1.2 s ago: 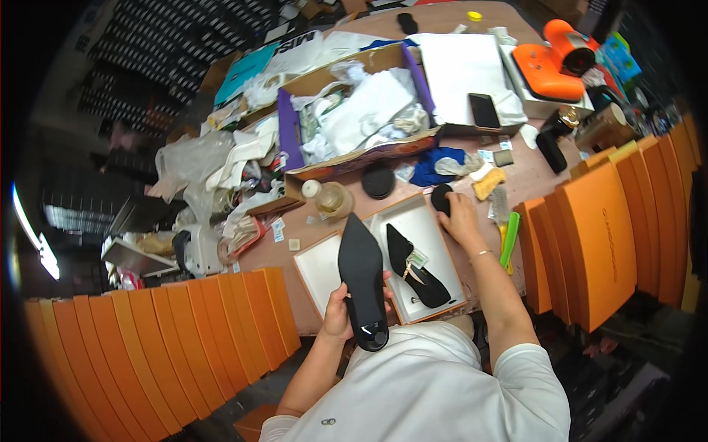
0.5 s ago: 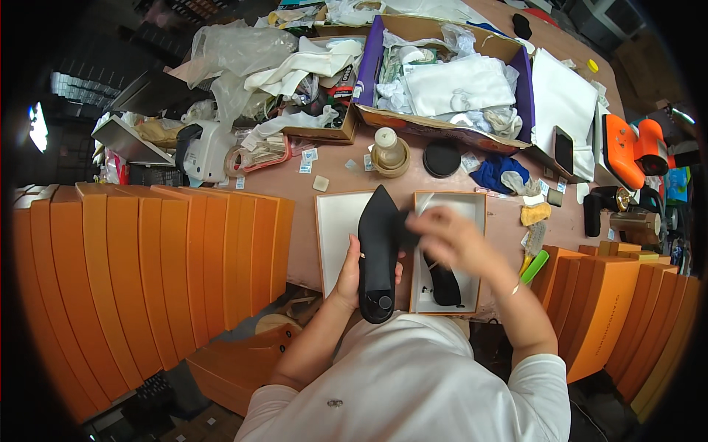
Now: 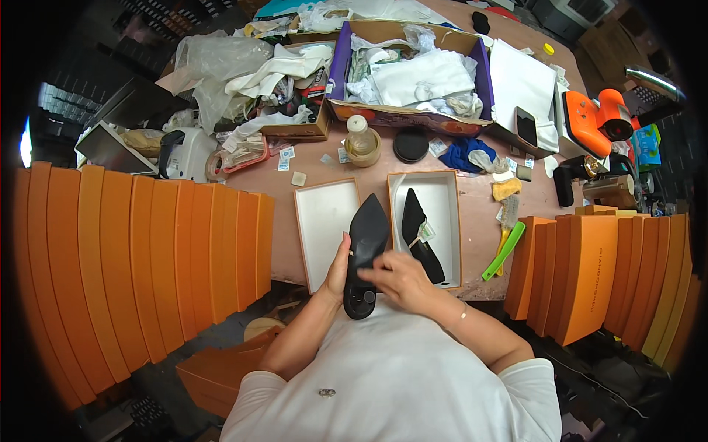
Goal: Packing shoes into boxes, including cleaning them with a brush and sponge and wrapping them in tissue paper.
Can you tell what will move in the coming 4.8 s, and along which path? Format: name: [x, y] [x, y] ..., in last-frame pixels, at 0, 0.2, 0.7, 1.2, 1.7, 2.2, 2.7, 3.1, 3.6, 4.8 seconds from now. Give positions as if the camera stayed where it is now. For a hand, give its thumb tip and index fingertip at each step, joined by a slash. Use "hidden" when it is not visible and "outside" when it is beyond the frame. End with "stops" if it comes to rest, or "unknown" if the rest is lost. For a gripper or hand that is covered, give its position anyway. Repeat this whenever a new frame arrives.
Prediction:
black pointed high-heel shoe: [365, 255] [360, 254] [376, 268] [378, 267] [368, 243] [334, 244] [328, 234] [331, 223] [318, 217] [318, 217]
black pointed high-heel shoe: [420, 236] [420, 236] [420, 236] [420, 236] [420, 236] [420, 236] [420, 236] [420, 236] [438, 245] [381, 223]
black oval sponge: [384, 207] [386, 208] [391, 211] [372, 248] [351, 271] [383, 286] [368, 290] [454, 269] [509, 275] hidden
left hand: [343, 232]/[381, 241] [338, 234]/[378, 246] [351, 243]/[391, 261] [351, 249]/[390, 269] [340, 222]/[383, 244] [308, 216]/[350, 224] [291, 219]/[339, 214] [345, 237]/[337, 221] [424, 261]/[429, 250] [361, 186]/[394, 196]
right hand: [376, 277]/[363, 264] [374, 293]/[361, 282] [393, 229]/[389, 214] [401, 237]/[393, 219] [382, 281]/[365, 269] [394, 297]/[384, 282] [382, 305]/[370, 289] [463, 259]/[447, 255] [523, 265]/[509, 253] [409, 251]/[403, 232]

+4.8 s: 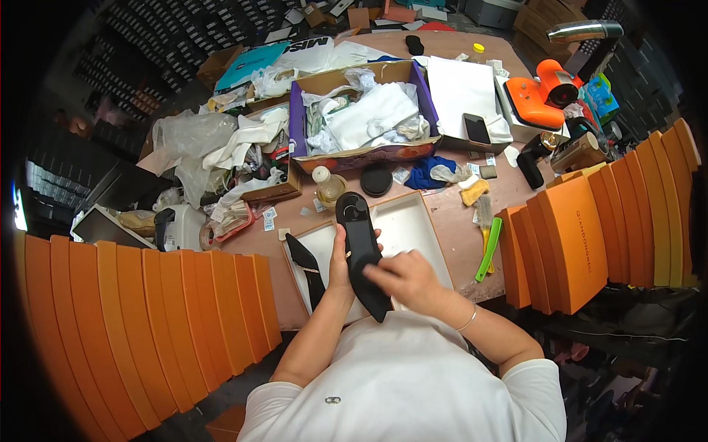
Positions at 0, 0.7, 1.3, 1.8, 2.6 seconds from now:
black pointed high-heel shoe: [362, 254] [348, 262] [353, 271] [403, 246] [402, 252]
black oval sponge: hidden [360, 304] [378, 240] [461, 195] [461, 185]
left hand: [335, 226]/[368, 228] [322, 239]/[361, 244] [337, 252]/[365, 256] [392, 230]/[400, 225] [387, 244]/[399, 243]
right hand: [390, 271]/[378, 256] [378, 308]/[364, 295] [394, 263]/[386, 243] [459, 199]/[463, 186] [388, 108]/[383, 106]

